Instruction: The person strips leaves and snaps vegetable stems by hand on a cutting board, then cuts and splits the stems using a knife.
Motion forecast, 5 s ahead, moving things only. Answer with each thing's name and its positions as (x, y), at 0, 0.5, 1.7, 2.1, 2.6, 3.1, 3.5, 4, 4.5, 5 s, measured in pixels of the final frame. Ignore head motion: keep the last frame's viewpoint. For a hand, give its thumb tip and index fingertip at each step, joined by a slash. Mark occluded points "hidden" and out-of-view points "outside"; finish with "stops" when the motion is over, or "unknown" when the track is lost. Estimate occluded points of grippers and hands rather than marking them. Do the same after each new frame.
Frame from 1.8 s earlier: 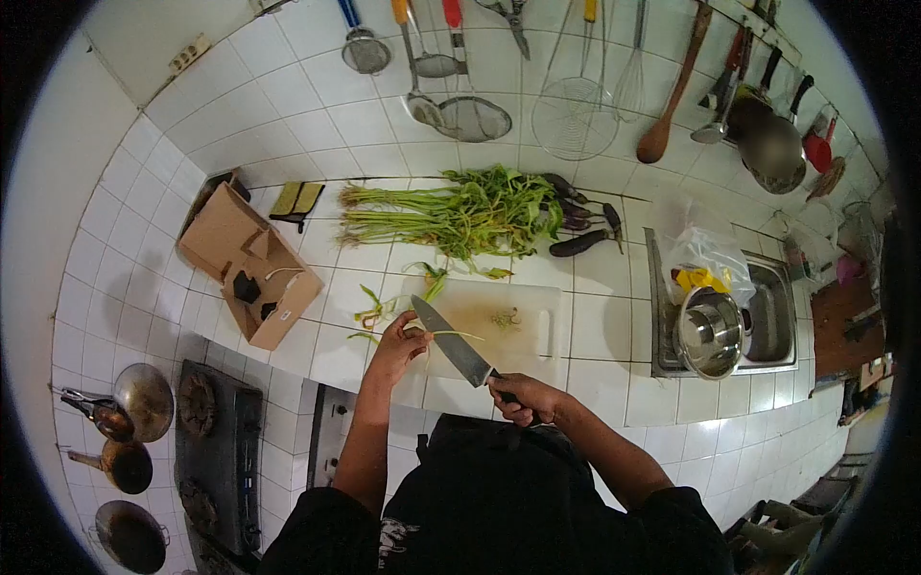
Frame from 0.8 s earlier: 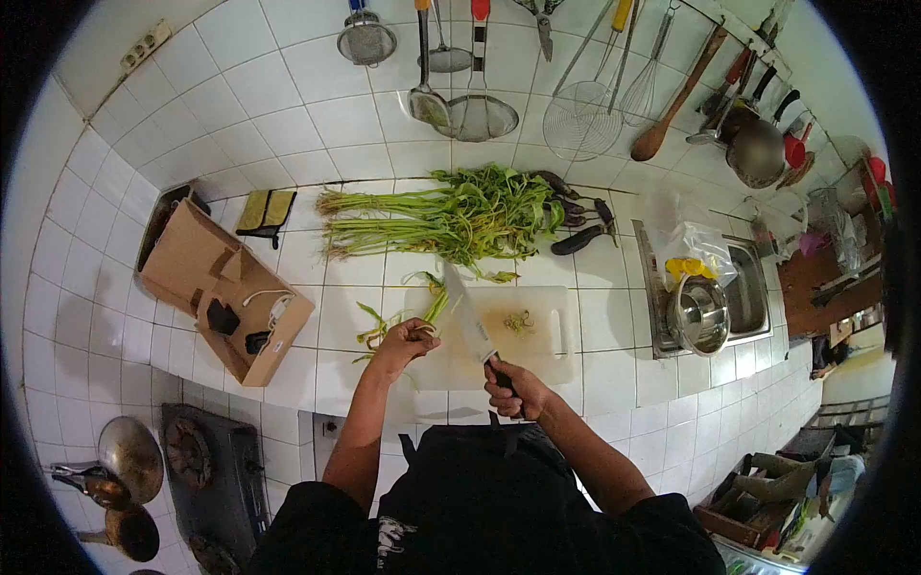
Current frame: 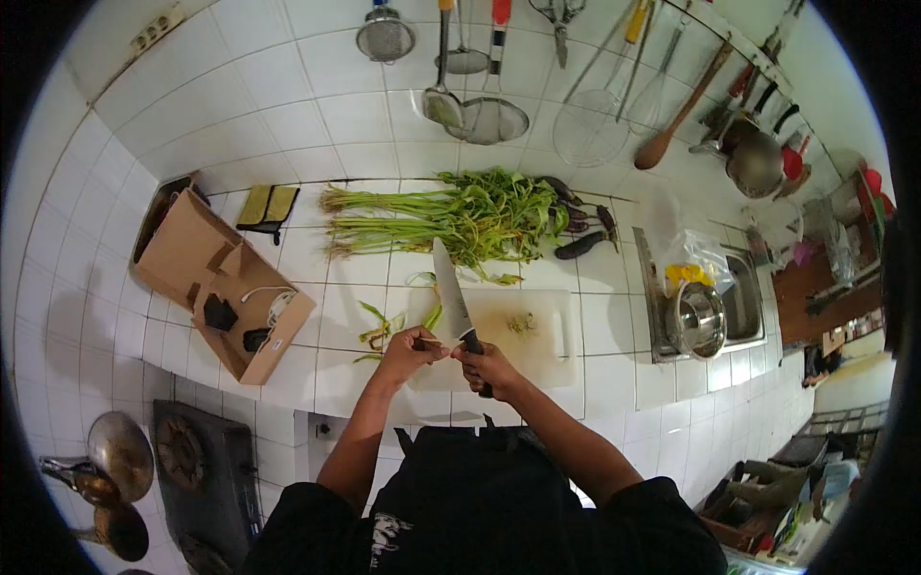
large kitchen knife with black handle: (458, 310) (427, 286) (516, 368) (512, 382) (503, 384) (528, 365) (529, 365) (538, 402) (523, 382) (523, 382)
thin green vegetable stem: (445, 345) (400, 348) (492, 347) (494, 342) (491, 352) (501, 352) (500, 348) (487, 348) (491, 342) (487, 333)
left hand: (447, 351)/(437, 346) (411, 358)/(401, 348) (472, 364)/(471, 355) (467, 361)/(465, 355) (459, 371)/(458, 366) (479, 357)/(481, 345) (481, 352)/(480, 344) (473, 349)/(471, 348) (477, 352)/(474, 337) (472, 339)/(470, 336)
right hand: (455, 353)/(458, 356) (452, 320)/(456, 314) (535, 402)/(546, 408) (528, 415)/(539, 417) (523, 411)/(534, 412) (543, 408)/(549, 411) (545, 407)/(551, 413) (563, 428)/(573, 424) (545, 406)/(556, 404) (546, 407)/(555, 405)

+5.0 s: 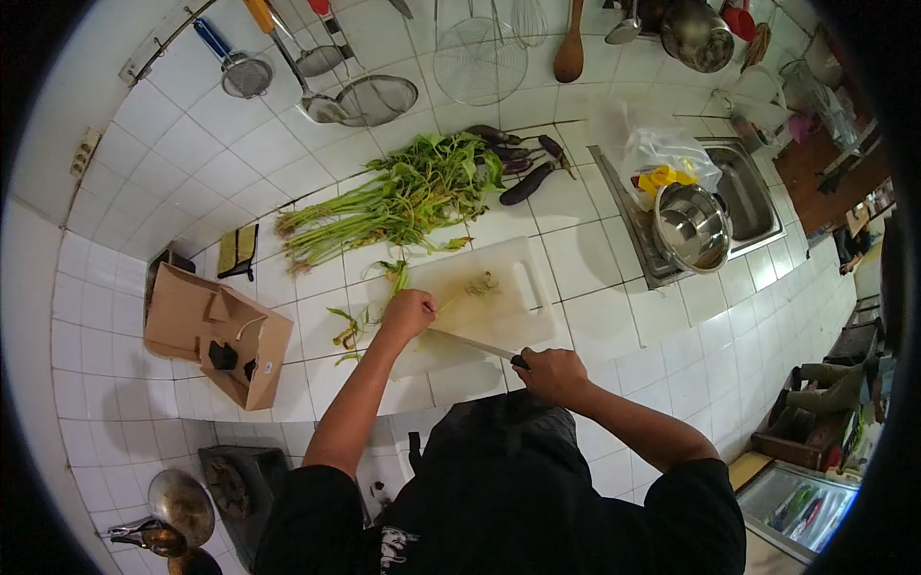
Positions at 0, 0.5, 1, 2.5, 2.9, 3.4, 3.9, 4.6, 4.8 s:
large kitchen knife with black handle: (486, 348) (473, 341) (474, 335) (477, 337) (496, 339) (519, 335) (514, 343) (505, 343) (506, 342)
thin green vegetable stem: (446, 305) (445, 305) (443, 304) (427, 292) (423, 285) hidden hidden (465, 314) (464, 312)
left hand: (433, 315)/(431, 312) (434, 314)/(429, 309) (433, 315)/(427, 308) (426, 298)/(423, 291) (418, 297)/(411, 291) (395, 305)/(390, 300) (435, 344)/(433, 336) (462, 325)/(459, 315) (463, 326)/(460, 315)
right hand: (517, 369)/(531, 364) (503, 363)/(518, 355) (507, 355)/(521, 347) (507, 357)/(525, 351) (527, 364)/(542, 362) (542, 366)/(560, 371) (528, 373)/(544, 378) (527, 369)/(544, 369) (526, 364)/(542, 363)

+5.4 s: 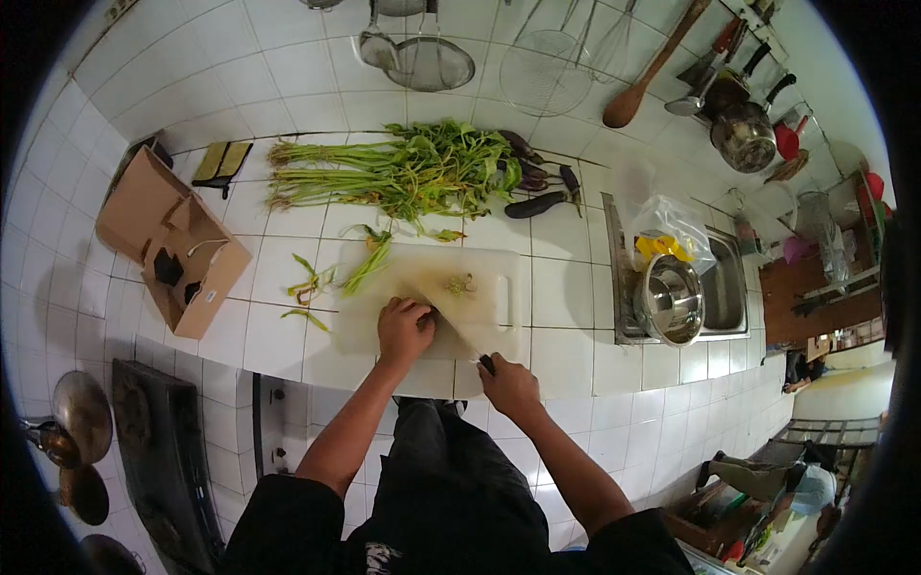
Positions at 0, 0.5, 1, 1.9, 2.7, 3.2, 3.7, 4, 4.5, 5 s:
large kitchen knife with black handle: (465, 341) (461, 332) (464, 340) (454, 338) (461, 346) (460, 344) (457, 339) (457, 335) (454, 341) (444, 337)
right hand: (480, 367)/(494, 369) (483, 366)/(498, 367) (481, 370)/(496, 373) (474, 369)/(488, 370) (479, 376)/(493, 378) (478, 376)/(491, 377) (476, 371)/(489, 372) (472, 363)/(485, 367) (469, 373)/(483, 377) (457, 362)/(471, 365)

